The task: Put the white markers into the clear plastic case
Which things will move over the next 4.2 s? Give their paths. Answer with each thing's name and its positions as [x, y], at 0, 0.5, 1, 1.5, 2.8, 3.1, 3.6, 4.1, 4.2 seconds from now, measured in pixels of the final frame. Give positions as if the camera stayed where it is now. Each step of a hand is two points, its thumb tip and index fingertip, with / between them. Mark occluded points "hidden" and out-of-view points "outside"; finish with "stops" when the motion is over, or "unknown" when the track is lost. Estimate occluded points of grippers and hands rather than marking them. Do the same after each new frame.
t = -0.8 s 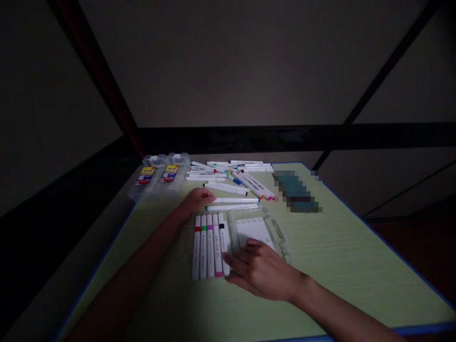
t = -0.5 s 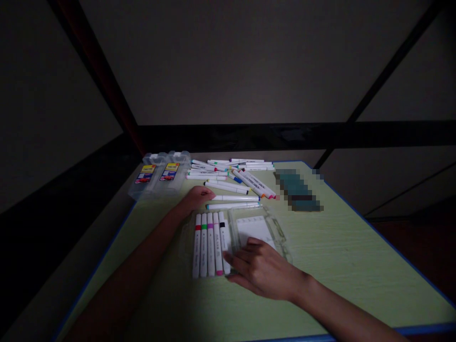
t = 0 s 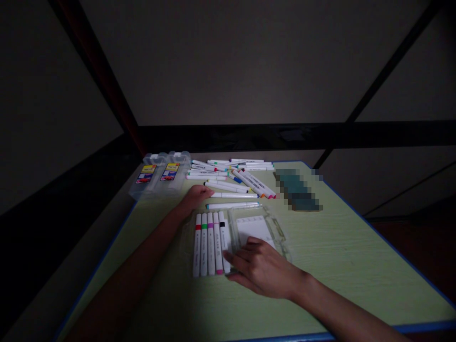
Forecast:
right hand: [230, 278]/[223, 255] [230, 286]/[222, 254] [229, 281]/[222, 255] [229, 280]/[221, 253] [230, 278]/[221, 255] [230, 280]/[221, 256] [231, 275]/[223, 254] [248, 239]/[247, 243] [250, 235]/[250, 242]

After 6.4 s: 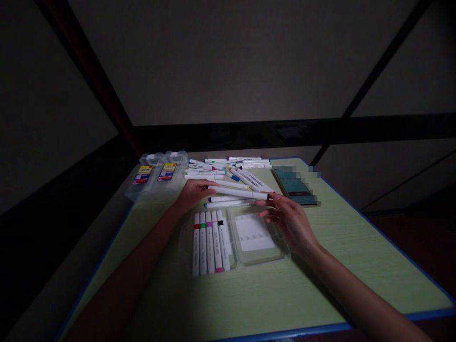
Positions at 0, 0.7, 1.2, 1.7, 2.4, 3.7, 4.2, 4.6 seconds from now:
white marker with black ends: [241, 193] [238, 194] [234, 198] [233, 201] [231, 216] [230, 236] stops
left hand: [217, 191]/[218, 186] [218, 193]/[218, 185] [218, 194]/[215, 184] [217, 192]/[217, 183] [219, 198]/[220, 188] [226, 205]/[227, 202] stops
right hand: [272, 195]/[264, 194] [265, 200]/[260, 198] [256, 213]/[252, 207] [248, 224]/[245, 214] [241, 250]/[237, 236] [232, 278]/[228, 248] [231, 281]/[227, 247] [230, 282]/[228, 248]

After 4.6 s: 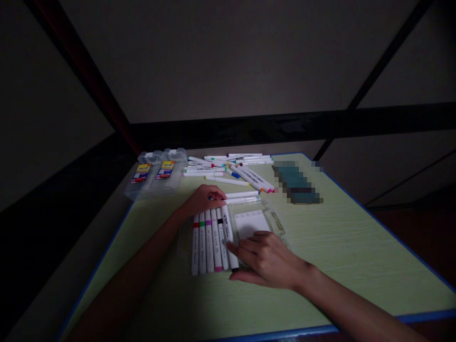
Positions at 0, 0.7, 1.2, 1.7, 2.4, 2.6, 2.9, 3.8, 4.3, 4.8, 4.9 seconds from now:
white marker with black ends: [230, 237] [230, 236] [230, 236] [230, 236] [230, 236] [230, 235] [230, 231] [231, 215] [232, 208] [237, 197] [238, 196]
left hand: [226, 204]/[226, 201] [226, 204]/[226, 202] [225, 204]/[226, 202] [225, 204]/[226, 202] [225, 204]/[225, 202] [225, 203]/[225, 200] [224, 196]/[225, 196] [218, 188]/[220, 188] [215, 185]/[217, 184] stops
right hand: [230, 281]/[227, 246] [231, 280]/[227, 248] [231, 279]/[227, 247] [232, 279]/[226, 247] [232, 277]/[228, 246] [231, 275]/[229, 248] [234, 272]/[231, 248] [243, 246]/[238, 232] [248, 234]/[241, 225] [263, 212]/[256, 207] [265, 209]/[258, 205]

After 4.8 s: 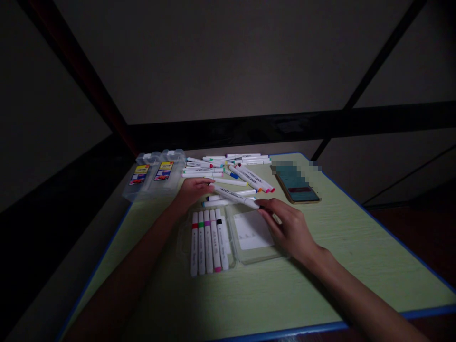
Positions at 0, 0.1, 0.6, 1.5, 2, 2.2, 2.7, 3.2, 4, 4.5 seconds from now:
left hand: [215, 188]/[214, 183] [216, 189]/[215, 183] [217, 193]/[216, 189] [216, 195]/[216, 191] [215, 195]/[216, 193] [214, 196]/[215, 193] stops
right hand: [261, 213]/[254, 207] [263, 210]/[256, 205] [270, 197]/[268, 193] [266, 198]/[265, 185] [263, 201]/[262, 187] [262, 202]/[262, 188] [261, 204]/[260, 190] stops

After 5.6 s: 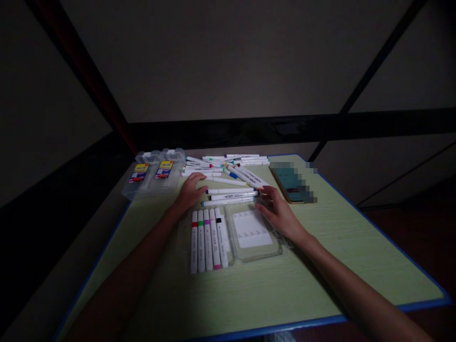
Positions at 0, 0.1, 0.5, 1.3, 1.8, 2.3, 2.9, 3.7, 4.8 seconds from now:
white marker with yellow ends: [225, 181] [225, 181] [224, 182] [224, 186] [222, 178] [240, 184] [240, 190] [231, 202] [229, 218]
left hand: [206, 187]/[208, 179] [206, 186]/[209, 178] [206, 188]/[209, 179] [206, 187]/[206, 186] [205, 184]/[206, 180] [214, 185]/[216, 181] [217, 188]/[220, 183] [212, 186]/[218, 183] [218, 187]/[220, 186]
right hand: [257, 205]/[260, 189] [258, 205]/[261, 189] [258, 205]/[260, 188] [258, 207]/[258, 190] [260, 203]/[260, 189] [269, 189]/[265, 184] [268, 194]/[266, 192] [248, 226]/[241, 218] [239, 254]/[236, 245]

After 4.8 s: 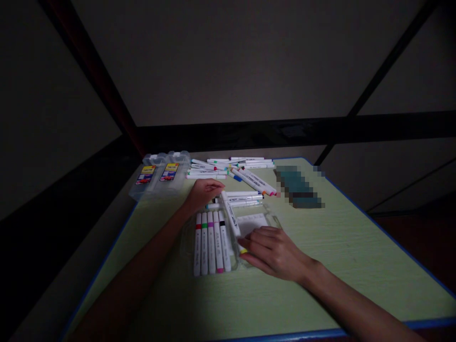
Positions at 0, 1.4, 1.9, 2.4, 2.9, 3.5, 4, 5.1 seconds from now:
white marker with yellow ends: [233, 220] [233, 240] [233, 240] [233, 240] [233, 240] [233, 240] [235, 222] [244, 191]
left hand: [222, 190]/[225, 188] [229, 204]/[230, 202] [229, 205]/[230, 203] [229, 206]/[230, 205] [230, 205]/[230, 205] [230, 205]/[230, 204] [223, 192]/[224, 191] [218, 185]/[218, 183]
right hand: [243, 257]/[240, 248] [236, 281]/[240, 269] [236, 283]/[238, 269] [237, 285]/[234, 267] [238, 285]/[232, 267] [238, 283]/[235, 269] [244, 257]/[241, 248] [272, 201]/[266, 195]

